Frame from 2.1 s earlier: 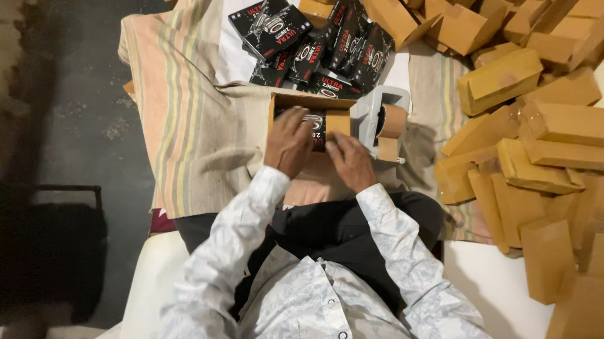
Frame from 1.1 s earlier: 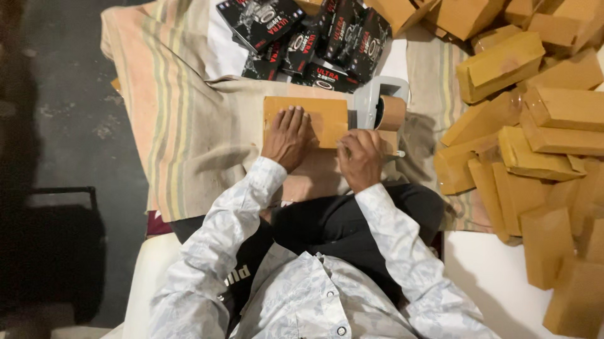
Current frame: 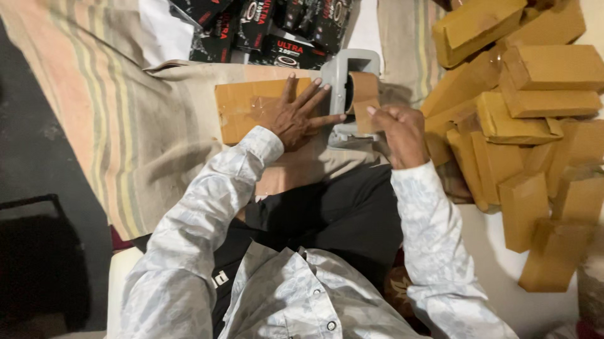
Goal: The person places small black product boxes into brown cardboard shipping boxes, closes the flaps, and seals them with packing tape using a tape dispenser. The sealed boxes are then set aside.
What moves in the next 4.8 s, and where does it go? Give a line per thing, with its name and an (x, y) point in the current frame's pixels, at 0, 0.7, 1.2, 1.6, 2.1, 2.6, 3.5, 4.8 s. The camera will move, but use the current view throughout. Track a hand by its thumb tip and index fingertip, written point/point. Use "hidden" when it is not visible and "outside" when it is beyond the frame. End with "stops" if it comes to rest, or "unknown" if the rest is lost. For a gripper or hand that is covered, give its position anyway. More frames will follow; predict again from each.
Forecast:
strip of brown packing tape: (368, 119) (361, 156) (332, 175) (310, 140) (273, 102) (276, 99) (273, 101) hidden
left hand: (316, 133)/(346, 117) (318, 138)/(347, 116) (316, 131)/(338, 103) (287, 145)/(240, 96) (287, 141)/(236, 105) (285, 136)/(249, 101) (286, 136)/(252, 100) (268, 130)/(240, 105)
right hand: (373, 117)/(378, 130) (364, 154)/(359, 160) (334, 174)/(333, 178) (318, 135)/(318, 140) (273, 85)/(282, 99) (268, 91)/(283, 94) (269, 101)/(285, 92) (251, 119)/(255, 87)

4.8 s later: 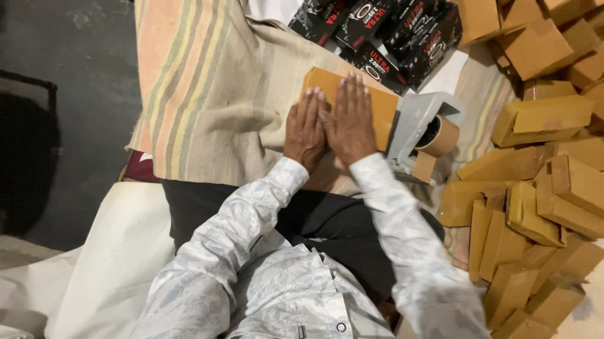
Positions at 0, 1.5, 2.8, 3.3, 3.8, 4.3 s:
brown cardboard shipping box: (349, 109) (331, 92) (336, 92) (347, 90) (344, 105) (337, 131)
left hand: (329, 128)/(323, 95) (369, 103)/(369, 53) (324, 93)/(317, 72) (360, 99)/(352, 63) (364, 77)/(363, 41) (321, 81)/(306, 86)
right hand: (326, 112)/(343, 86) (382, 92)/(387, 80) (329, 56)/(359, 29) (335, 141)/(353, 112) (328, 147)/(352, 116) (328, 94)/(345, 80)

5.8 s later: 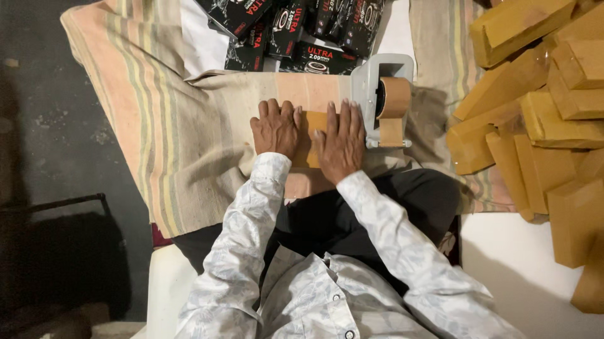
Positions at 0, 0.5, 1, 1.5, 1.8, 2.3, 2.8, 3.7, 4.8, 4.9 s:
brown cardboard shipping box: (311, 139) (298, 111) (310, 118) (308, 119) (305, 117) (313, 117) (322, 106) (316, 129) (306, 114) (309, 121)
left hand: (299, 108)/(289, 113) (303, 113)/(301, 92) (312, 112)/(307, 88) (311, 111)/(303, 85) (319, 128)/(304, 91) (304, 151)/(306, 92) (328, 133)/(308, 102) (296, 75)/(283, 65) (261, 118)/(260, 108) (264, 124)/(261, 116)
right hand: (315, 130)/(330, 102) (306, 107)/(315, 77) (317, 111)/(327, 85) (318, 129)/(325, 97) (314, 154)/(318, 101) (305, 144)/(318, 111) (311, 94)/(330, 61) (336, 149)/(354, 122) (303, 106)/(313, 76) (292, 107)/(299, 84)

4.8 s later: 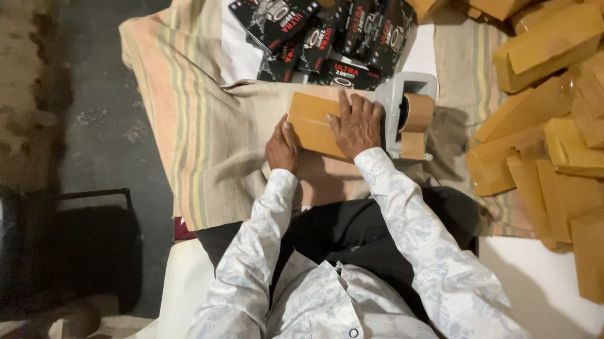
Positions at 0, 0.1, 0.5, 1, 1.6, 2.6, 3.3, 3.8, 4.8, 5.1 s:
brown cardboard shipping box: (330, 127) (332, 135) (328, 138) (325, 133) (324, 128) (334, 126) (316, 123) (311, 129) (300, 187) (291, 162)
left hand: (287, 126)/(287, 117) (289, 133)/(287, 125) (316, 111)/(313, 106) (317, 103)/(307, 109) (300, 122)/(289, 135) (347, 95)/(341, 80) (285, 101)/(275, 125) (281, 104)/(272, 124) (265, 152)/(242, 144) (278, 201)/(278, 193)
right hand: (328, 119)/(340, 92) (317, 120)/(327, 98) (323, 114)/(324, 112) (335, 111)/(348, 109) (334, 90)/(337, 77) (342, 132)/(354, 113) (314, 106)/(328, 87) (318, 114)/(333, 88) (309, 168)/(316, 161) (306, 148)/(308, 141)

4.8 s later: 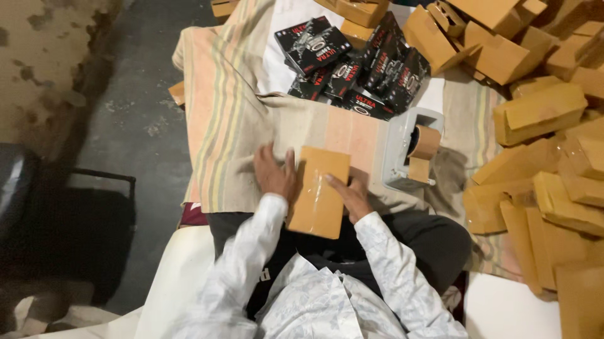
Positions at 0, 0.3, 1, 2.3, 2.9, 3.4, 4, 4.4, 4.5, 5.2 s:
brown cardboard shipping box: (319, 191) (319, 164) (276, 33) (316, 18) (316, 18) (316, 18) (316, 18) hidden hidden hidden
brown cardboard shipping box: hidden hidden hidden hidden outside outside (469, 197) (458, 188) (466, 190) (392, 146)
left hand: (293, 155)/(274, 145) (299, 199)/(297, 195) (268, 29)/(266, 42) (370, 167)/(366, 167) (375, 175)/(367, 177) (372, 173)/(365, 174) (371, 166)/(362, 169) (395, 196)/(387, 192) (419, 195)/(418, 202) (359, 180)/(353, 169)
right hand: (328, 176)/(333, 174) (333, 155)/(332, 153) (379, 216)/(381, 214) (400, 210)/(403, 222) (573, 127)/outside outside (473, 195)/(495, 175) (458, 198)/(484, 179) (446, 211)/(476, 192) (382, 214)/(409, 193)

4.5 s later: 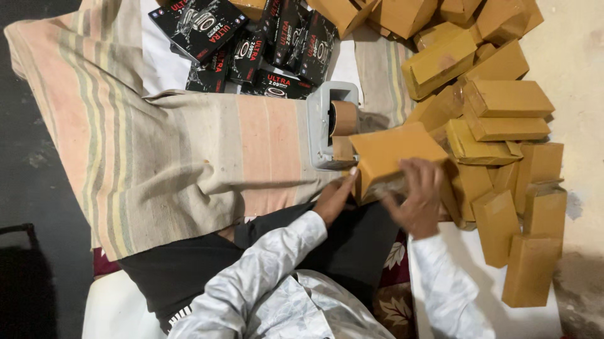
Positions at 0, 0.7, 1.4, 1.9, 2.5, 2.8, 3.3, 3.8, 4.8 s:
brown cardboard shipping box: (396, 160) (310, 133) (275, 132) (277, 131) (280, 150) (280, 150) (275, 136) (271, 127) (283, 124)
black ULTRA product box: (318, 48) (318, 48) (318, 48) (318, 48) (326, 47) (330, 46) (335, 31) (253, 161) (258, 137)
left hand: (352, 175)/(355, 178) (280, 182)/(271, 171) (296, 184)/(288, 155) (289, 210)/(286, 195) (225, 196)/(214, 181) (226, 191)/(216, 177) (231, 178)/(230, 165) (248, 159)/(232, 137) (266, 184)/(238, 130)
right hand: (380, 189)/(406, 164) (314, 213)/(336, 185) (304, 123)/(306, 116) (292, 109)/(295, 91) (306, 79)/(322, 50) (316, 83)/(332, 63) (367, 32)/(371, 20) (279, 161)/(273, 148) (272, 163)/(265, 131)

